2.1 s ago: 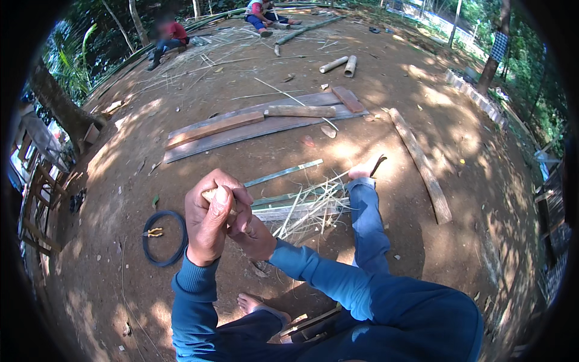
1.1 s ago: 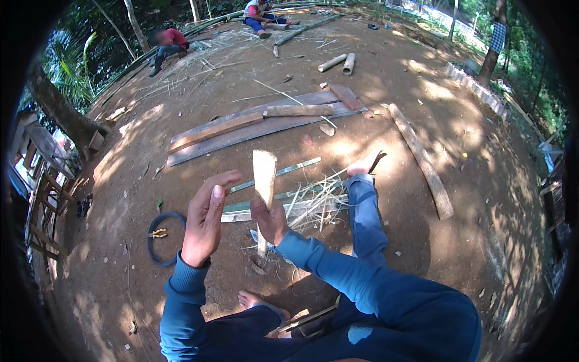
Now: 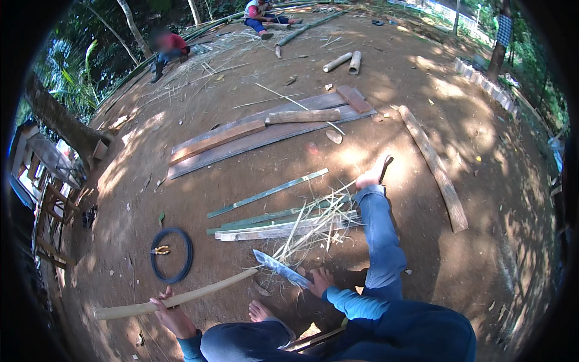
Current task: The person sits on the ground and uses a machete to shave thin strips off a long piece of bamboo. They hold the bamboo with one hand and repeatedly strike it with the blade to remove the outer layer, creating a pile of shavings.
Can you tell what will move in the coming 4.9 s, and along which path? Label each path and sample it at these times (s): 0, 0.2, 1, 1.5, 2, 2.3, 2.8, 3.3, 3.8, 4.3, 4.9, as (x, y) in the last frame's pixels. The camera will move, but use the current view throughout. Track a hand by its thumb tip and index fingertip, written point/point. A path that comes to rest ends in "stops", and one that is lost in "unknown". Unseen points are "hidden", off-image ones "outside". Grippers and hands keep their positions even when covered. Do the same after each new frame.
long pale bamboo slat: (194, 294) (192, 283) (186, 262) (192, 260) (187, 267) (184, 263) (182, 262) (185, 259) (196, 264) (188, 267) (192, 268)
machete with wooden handle: (293, 276) (298, 275) (297, 275) (294, 274) (296, 277) (304, 272) (309, 276) stops
left hand: (153, 298)/(162, 293) (147, 284)/(151, 275) (133, 238)/(139, 228) (122, 242)/(131, 232) (96, 261)/(103, 240) (98, 255)/(107, 234) (98, 251)/(110, 231) (100, 250)/(113, 228) (105, 256)/(120, 231) (115, 251)/(129, 227) (111, 256)/(122, 233)
right hand: (309, 281)/(315, 270) (315, 286)/(323, 272) (315, 292)/(322, 285) (311, 299)/(317, 290) (315, 298)/(323, 292) (325, 289)/(330, 280) (413, 270)/(412, 273) (389, 279)/(394, 273) (364, 189)/(354, 198) (507, 232)/(458, 209) unknown

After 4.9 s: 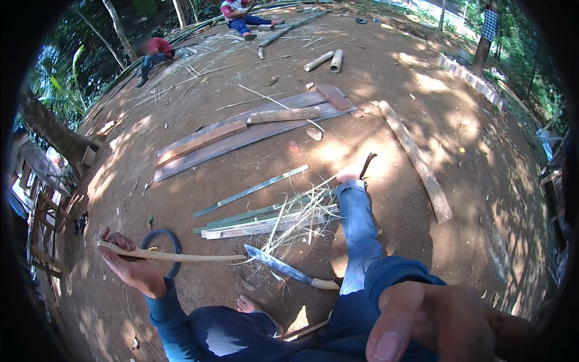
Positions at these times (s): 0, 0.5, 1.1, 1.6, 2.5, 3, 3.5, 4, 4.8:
long pale bamboo slat: (174, 257) (179, 255) (179, 256) (182, 254) (163, 257) (166, 257) (166, 256) (172, 256) (195, 255)
right hand: (506, 334)/(502, 344) (500, 348)/(503, 349) (495, 229)/(444, 126) (422, 159)/(351, 118) (524, 286)/(523, 272) (507, 310)/(516, 316) unknown

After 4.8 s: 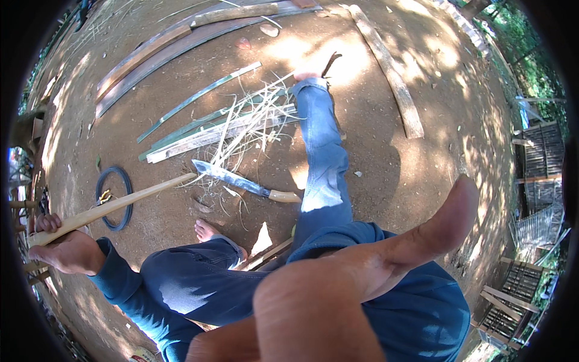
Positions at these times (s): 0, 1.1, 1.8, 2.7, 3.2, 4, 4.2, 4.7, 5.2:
long pale bamboo slat: (122, 202) (107, 222) (110, 217) (127, 219) (128, 220) (132, 227) (133, 224) (134, 227) (130, 228)
machete with wooden handle: (244, 184) (237, 180) (232, 175) (229, 188) (210, 191) (192, 198) (199, 194) (205, 193) (226, 183)

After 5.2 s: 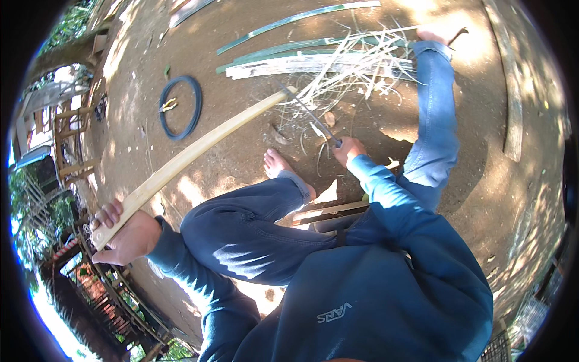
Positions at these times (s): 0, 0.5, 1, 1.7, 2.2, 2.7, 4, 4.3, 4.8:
long pale bamboo slat: (190, 154) (192, 166) (190, 171) (193, 164) (196, 163) (201, 159) stops
machete with wooden handle: (315, 119) (233, 150) (225, 161) (254, 127) (255, 135) (286, 117) (257, 118) (256, 122) (274, 113)
left hand: (94, 265)/(101, 229) (99, 276)/(116, 247) (97, 271)/(116, 247) (94, 265)/(116, 248) (94, 265)/(116, 250) (95, 261)/(116, 248) stops
right hand: (333, 148)/(339, 149) (286, 178)/(292, 171) (290, 176)/(295, 169) (300, 163)/(305, 159) (308, 155)/(313, 153) (322, 145)/(325, 144) (306, 141)/(312, 139) (304, 142)/(309, 140) (314, 136)/(319, 134)

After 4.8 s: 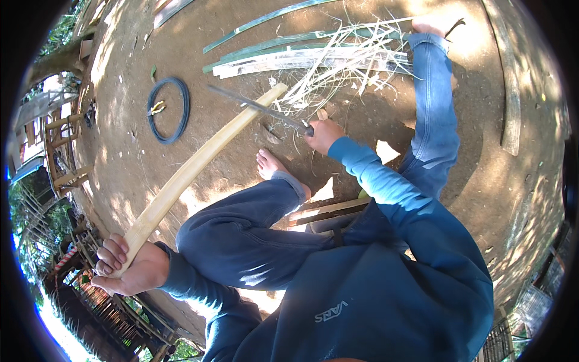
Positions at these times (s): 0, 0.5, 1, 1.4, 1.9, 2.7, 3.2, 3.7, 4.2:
long pale bamboo slat: (192, 167) (173, 185) (176, 225) (186, 237) (195, 247) (207, 237) (211, 230) (215, 220) (214, 217)
machete with wooden handle: (267, 110) (235, 132) (175, 210) (180, 217) (186, 237) (211, 194) (231, 153) (238, 143) (246, 139)
left hand: (93, 281)/(111, 270) (95, 297)/(103, 263) (119, 323)/(136, 312) (134, 337)/(149, 324) (147, 347)/(168, 337) (152, 352)/(174, 342) (154, 355)/(178, 344) (152, 352)/(175, 343) (148, 346)/(173, 339)
right hand: (309, 134)/(314, 131) (290, 159)/(295, 154) (255, 212)/(255, 197) (266, 226)/(267, 212) (273, 231)/(275, 217) (286, 210)/(292, 200) (293, 189)/(301, 182) (302, 169)/(309, 165) (308, 161)/(314, 156)

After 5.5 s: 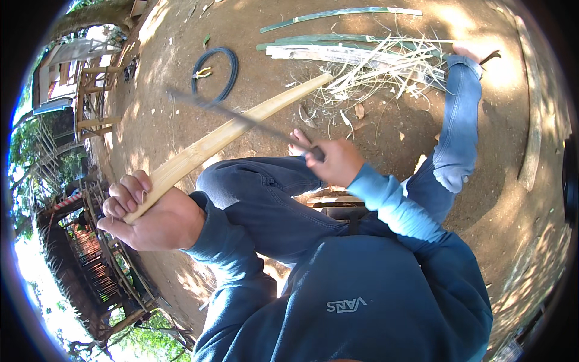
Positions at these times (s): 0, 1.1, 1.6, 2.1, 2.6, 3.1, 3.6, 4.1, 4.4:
long pale bamboo slat: (222, 136) (237, 140) (238, 139) (239, 136) (245, 126) (237, 120) (229, 103) (221, 87) (211, 85)
machete with wooden handle: (249, 121) (274, 118) (271, 126) (284, 115) (316, 97) (328, 91) (341, 94) (341, 105) (357, 109)
left hand: (98, 223)/(123, 216) (112, 247)/(136, 236) (111, 246)/(132, 236) (107, 241)/(129, 237) (104, 232)/(126, 230) (92, 213)/(114, 208) (76, 180)/(97, 174) (70, 139)/(92, 130) (76, 129)/(96, 124)
right hand: (311, 158)/(317, 150) (328, 166)/(333, 158) (333, 156)/(340, 154) (338, 147)/(343, 145) (349, 134)/(352, 133) (354, 127)/(359, 126) (358, 130)/(361, 130) (365, 140)/(369, 139) (370, 140)/(375, 141)

